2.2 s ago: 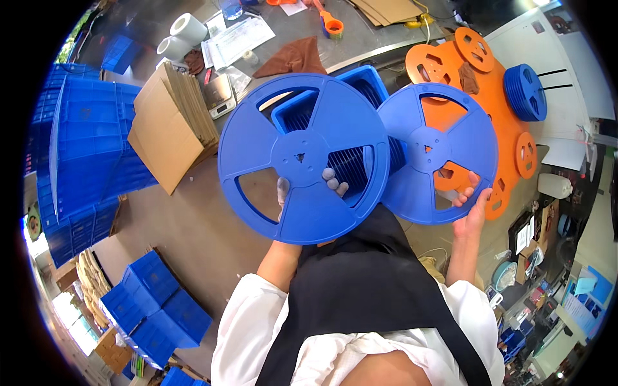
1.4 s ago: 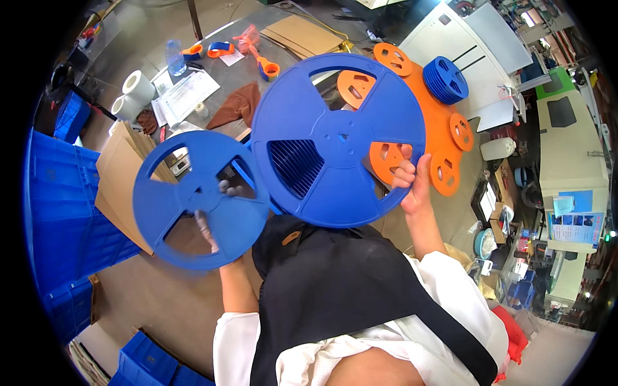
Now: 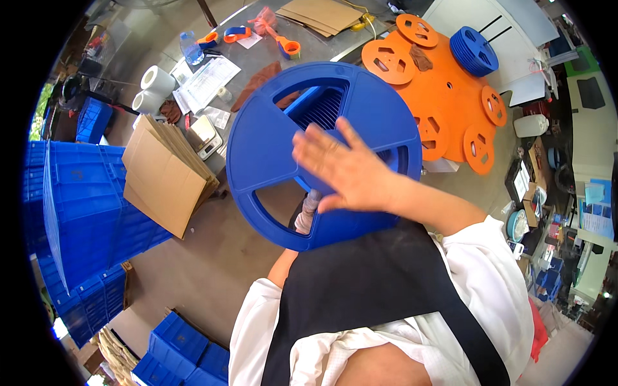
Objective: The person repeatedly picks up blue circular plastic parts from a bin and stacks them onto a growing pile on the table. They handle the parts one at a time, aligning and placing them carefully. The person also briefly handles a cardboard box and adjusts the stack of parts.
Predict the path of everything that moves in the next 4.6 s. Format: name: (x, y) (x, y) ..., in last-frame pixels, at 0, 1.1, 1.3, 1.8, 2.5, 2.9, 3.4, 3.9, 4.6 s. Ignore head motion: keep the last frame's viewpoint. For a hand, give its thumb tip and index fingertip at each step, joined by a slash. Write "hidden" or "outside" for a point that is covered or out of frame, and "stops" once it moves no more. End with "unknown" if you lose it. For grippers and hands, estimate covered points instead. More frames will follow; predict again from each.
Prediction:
blue plastic reel: hidden (290, 164) (271, 174) (291, 153) (294, 156) (282, 168) (287, 211) (284, 190) (284, 176)
blue plastic reel: (325, 152) (321, 133) (328, 101) (289, 144) (295, 149) (281, 164) (296, 206) (294, 183) (295, 169)
right hand: (318, 204)/(299, 144) (403, 116)/(392, 113) (413, 106)/(400, 99) (288, 255)/(248, 238) (421, 115)/(412, 106) (386, 123)/(379, 120) (307, 167)/(294, 158) (304, 161)/(293, 155) (302, 161)/(290, 154)

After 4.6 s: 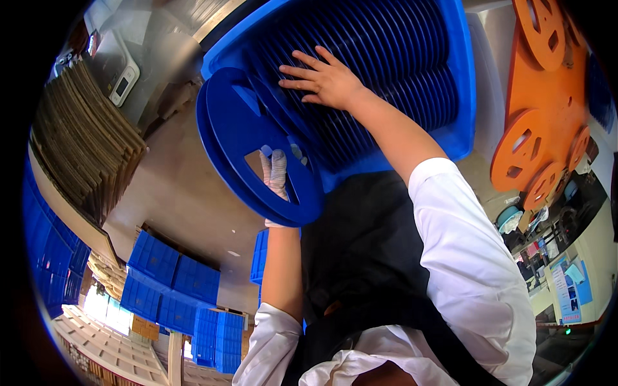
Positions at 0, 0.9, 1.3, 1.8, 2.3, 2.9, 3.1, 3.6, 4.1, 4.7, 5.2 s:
left hand: (281, 152)/(273, 142) (297, 98)/(256, 81) (328, 114)/(289, 99) (326, 215)/(312, 195) (328, 210)/(317, 192) stops
right hand: (303, 99)/(282, 82) (311, 99)/(291, 74) (428, 103)/(439, 78) (431, 48)/(432, 40) (422, 43)/(420, 40) (409, 47)/(407, 43) (405, 49)/(397, 48) (388, 51)/(384, 52) (375, 54)/(371, 55) (360, 61)/(357, 62) (346, 66)/(344, 70)

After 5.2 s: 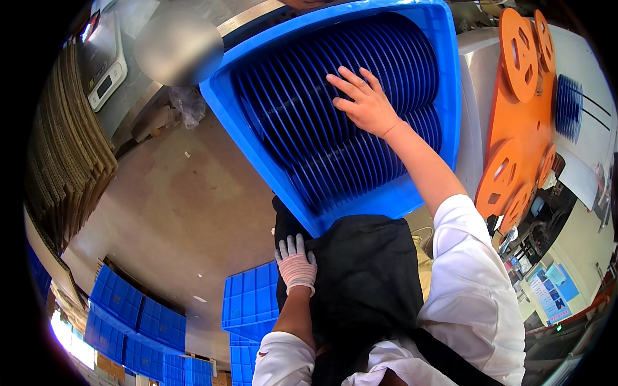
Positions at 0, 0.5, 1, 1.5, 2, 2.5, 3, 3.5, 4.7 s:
brown cardboard sheet: (50, 251) (50, 251) (50, 251) (50, 251) (50, 251) (50, 251) (50, 251) (50, 251) (102, 255)
right hand: (344, 102)/(342, 106) (330, 109)/(330, 113) (319, 116)/(320, 115) (307, 126)/(307, 122) (293, 134)/(294, 129) (281, 141)/(285, 138) (336, 193)/(334, 172) (357, 270)/(363, 258) outside/(312, 330)

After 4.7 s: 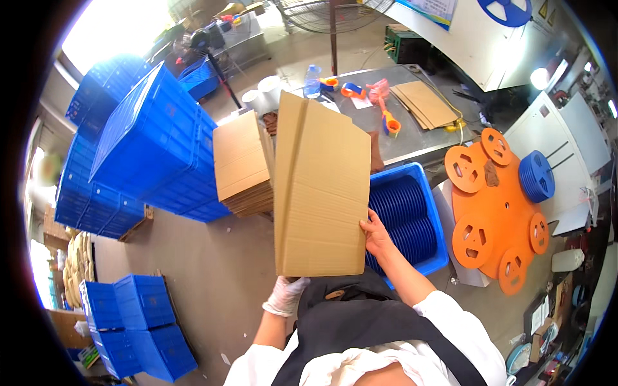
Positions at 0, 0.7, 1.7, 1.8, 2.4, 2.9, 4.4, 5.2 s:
brown cardboard sheet: (325, 188) (360, 154) (418, 201) (451, 233) (412, 280) (413, 265) (410, 276) (401, 277)
brown cardboard sheet: (288, 183) (299, 134) (362, 168) (371, 185) (379, 183) (392, 174) (390, 177) hidden
left hand: (304, 274)/(295, 249) (262, 166)/(263, 159) (337, 169)/(346, 172) (339, 177)/(346, 179) (367, 176)/(362, 173) (375, 177)/(375, 172) (379, 183)/(381, 178) (382, 191)/(380, 184)
right hand: (357, 220)/(361, 206) (383, 194)/(387, 182) (427, 241)/(430, 236) (448, 277)/(453, 273) (419, 283)/(418, 283) (419, 268)/(419, 267) (407, 284)/(415, 285) (407, 277)/(405, 280)

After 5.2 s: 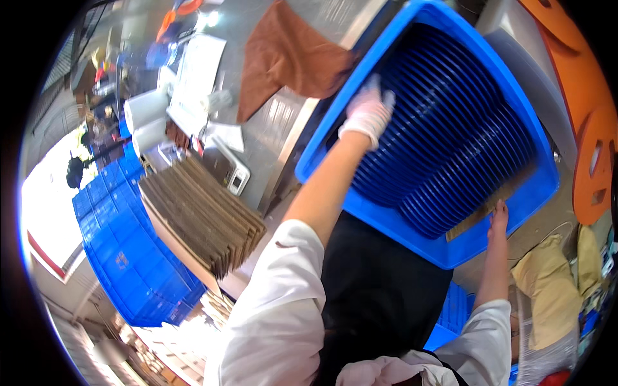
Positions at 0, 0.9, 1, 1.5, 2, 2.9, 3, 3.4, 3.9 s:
blue plastic bin of reels: (435, 135) (435, 135) (435, 135) (435, 135) (435, 135) (435, 135) (435, 135) (435, 135) (450, 209)
brown cardboard sheet: (491, 205) (381, 227) (381, 227) (381, 227) (381, 227) (381, 227) (381, 227) (381, 227) (514, 217)
small white label: hidden (240, 137) (240, 137) (240, 138) (256, 147) (319, 217) (319, 214) (318, 219) (332, 257)
left hand: (388, 93)/(375, 78) (273, 149)/(254, 137) (275, 148)/(255, 137) (271, 148)/(251, 136) (271, 148)/(249, 137) (315, 221)/(313, 209) (314, 219)/(312, 206) (316, 231)/(316, 218) (330, 263)/(333, 260)
right hand: (498, 199)/(497, 197) (245, 132)/(228, 126) (242, 132)/(227, 132) (241, 132)/(235, 136) (260, 154)/(254, 145) (372, 230)/(380, 201) (371, 227)/(378, 199) (374, 209)/(372, 194) (435, 284)/(431, 271)

